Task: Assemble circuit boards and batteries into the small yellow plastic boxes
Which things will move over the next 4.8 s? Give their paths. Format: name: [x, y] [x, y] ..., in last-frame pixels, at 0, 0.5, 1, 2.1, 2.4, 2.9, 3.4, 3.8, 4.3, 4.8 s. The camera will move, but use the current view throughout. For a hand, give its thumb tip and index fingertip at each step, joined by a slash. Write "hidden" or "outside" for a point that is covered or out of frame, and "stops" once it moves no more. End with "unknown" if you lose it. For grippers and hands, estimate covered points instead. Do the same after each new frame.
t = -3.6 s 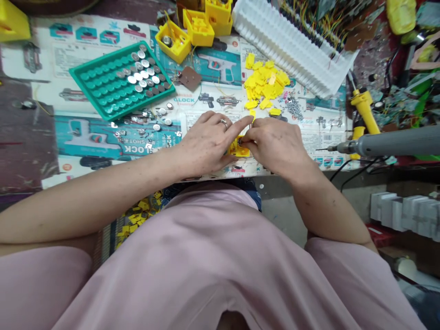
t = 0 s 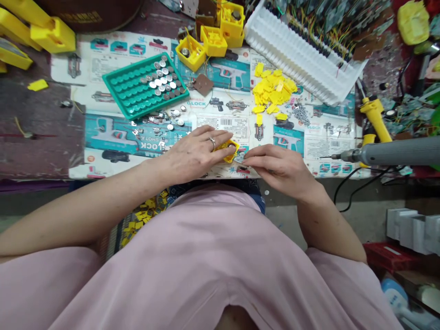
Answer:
small yellow plastic box: [230, 151] [230, 153] [232, 149] [231, 143] [230, 143] [232, 145] [229, 145] [227, 144] [224, 146] [221, 149]
small green and brown circuit board: [242, 161] [244, 153] [240, 157] [234, 156] [239, 155] [239, 140] [232, 137] [230, 139] [227, 143] [222, 147]
left hand: [219, 155]/[233, 150] [216, 157]/[231, 153] [225, 157]/[226, 155] [217, 148]/[231, 140] [217, 148]/[232, 142] [213, 152]/[230, 148] [216, 162]/[229, 151] [215, 156]/[224, 149] [216, 155]/[220, 151] [219, 155]/[218, 138]
right hand: [253, 165]/[242, 166] [250, 154]/[244, 144] [252, 162]/[241, 155] [245, 162]/[238, 165] [249, 159]/[243, 160] [245, 141]/[241, 136] [236, 136]/[232, 130] [233, 137]/[230, 132] [231, 140]/[225, 137] [227, 147]/[223, 147]

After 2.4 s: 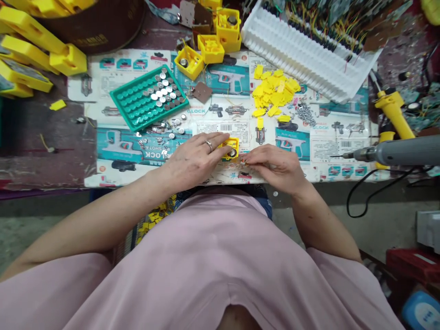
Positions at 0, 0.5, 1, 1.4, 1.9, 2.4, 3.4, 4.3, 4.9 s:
small yellow plastic box: [231, 148] [233, 150] [230, 150] [228, 150] [225, 152] [222, 155] [222, 152] [228, 153] [230, 152]
small green and brown circuit board: [240, 161] [240, 145] [233, 143] [230, 145] [227, 149] [223, 153] [223, 153] [229, 153] [230, 152]
left hand: [217, 154]/[233, 148] [215, 158]/[232, 153] [217, 168]/[230, 156] [216, 163]/[225, 155] [217, 161]/[221, 157] [220, 161]/[219, 144] [213, 160]/[221, 154] [225, 157]/[222, 155] [225, 157]/[225, 153]
right hand: [250, 165]/[244, 166] [245, 147]/[242, 142] [236, 142]/[232, 136] [234, 143]/[230, 138] [231, 145]/[225, 143] [228, 153]/[223, 153] [228, 161]/[227, 158] unknown

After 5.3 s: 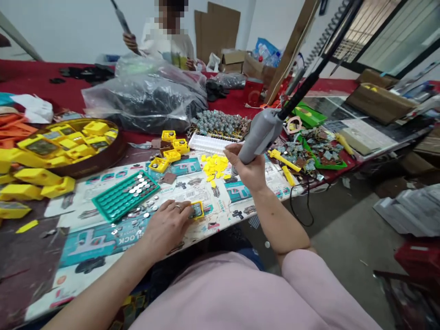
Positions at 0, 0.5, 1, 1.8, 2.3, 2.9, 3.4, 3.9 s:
gray electric screwdriver: [260, 136] [272, 147] [235, 148] [217, 145] [228, 166] [222, 169] [216, 173] [214, 174]
left hand: [189, 215]/[192, 213] [192, 216]/[193, 214] [196, 219]/[194, 214] [195, 212]/[194, 214] stops
right hand: [226, 152]/[233, 157] [289, 136]/[256, 135] [214, 168]/[213, 153] [195, 151]/[197, 149] [210, 171]/[201, 165] [211, 171]/[197, 165] [206, 172]/[195, 159] [207, 173]/[193, 156]

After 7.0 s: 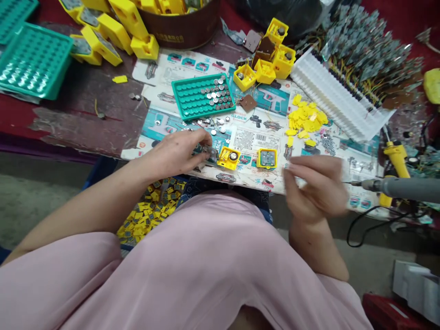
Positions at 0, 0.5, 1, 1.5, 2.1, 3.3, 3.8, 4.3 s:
small yellow plastic box: [229, 158] [228, 159] [232, 162] [233, 160] [236, 160] [241, 164] stops
small green and brown circuit board: [208, 153] [239, 153] [243, 166] [249, 159] [243, 171] [243, 158] [242, 162] [240, 163]
left hand: [208, 153]/[212, 147] [232, 173]/[237, 133] [234, 171]/[240, 152] [229, 167]/[238, 158] [225, 168]/[236, 168] [230, 172]/[239, 165] [230, 170]/[236, 165] [233, 171]/[237, 151]
right hand: [267, 172]/[266, 164] [240, 160]/[238, 145] [252, 176]/[238, 169] [255, 160]/[251, 155] [252, 172]/[246, 170] [253, 161]/[248, 159] [246, 167]/[244, 170] [243, 171]/[238, 170]

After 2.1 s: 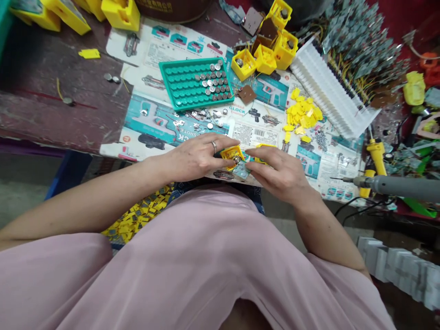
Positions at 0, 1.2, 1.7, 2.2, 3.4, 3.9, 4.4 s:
small yellow plastic box: [232, 156] [238, 160] [238, 157] [236, 159] [237, 160] [238, 157] [241, 159]
small green and brown circuit board: [241, 169] [242, 155] [240, 159] [238, 160] [243, 151] [243, 157] [244, 160]
left hand: [222, 165]/[233, 165] [227, 169]/[237, 161] [228, 167]/[234, 162] [231, 168]/[235, 148] [228, 166]/[240, 146] [227, 166]/[234, 159] [226, 163]/[234, 159]
right hand: [251, 169]/[245, 167] [252, 158]/[247, 155] [244, 164]/[243, 167] [241, 168]/[237, 168] [248, 156]/[245, 152] [254, 161]/[243, 150] [251, 169]/[242, 156]

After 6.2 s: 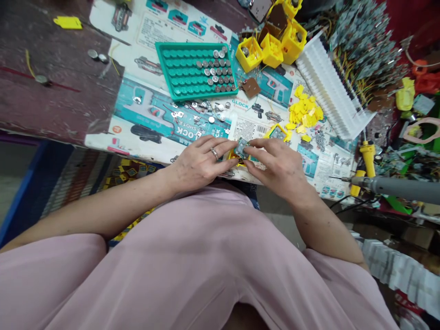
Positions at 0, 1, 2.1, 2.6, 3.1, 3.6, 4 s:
small yellow plastic box: [238, 157] [237, 156] [240, 156] [240, 156] [239, 155] [242, 156] [256, 157]
small green and brown circuit board: [241, 148] [241, 152] [240, 154] [240, 154] [239, 154] [243, 155] [256, 156]
gray electric screwdriver: [406, 189] [406, 189] [406, 189] [406, 189] [406, 189] [432, 205] outside
left hand: [226, 164]/[236, 160] [227, 164]/[234, 161] [224, 161]/[236, 158] [228, 160]/[235, 159] [229, 163]/[233, 159] [235, 161]/[237, 158] [249, 162]/[255, 157]
right hand: [246, 159]/[244, 151] [246, 165]/[244, 160] [246, 165]/[242, 158] [243, 163]/[240, 160] [240, 162]/[236, 161] unknown

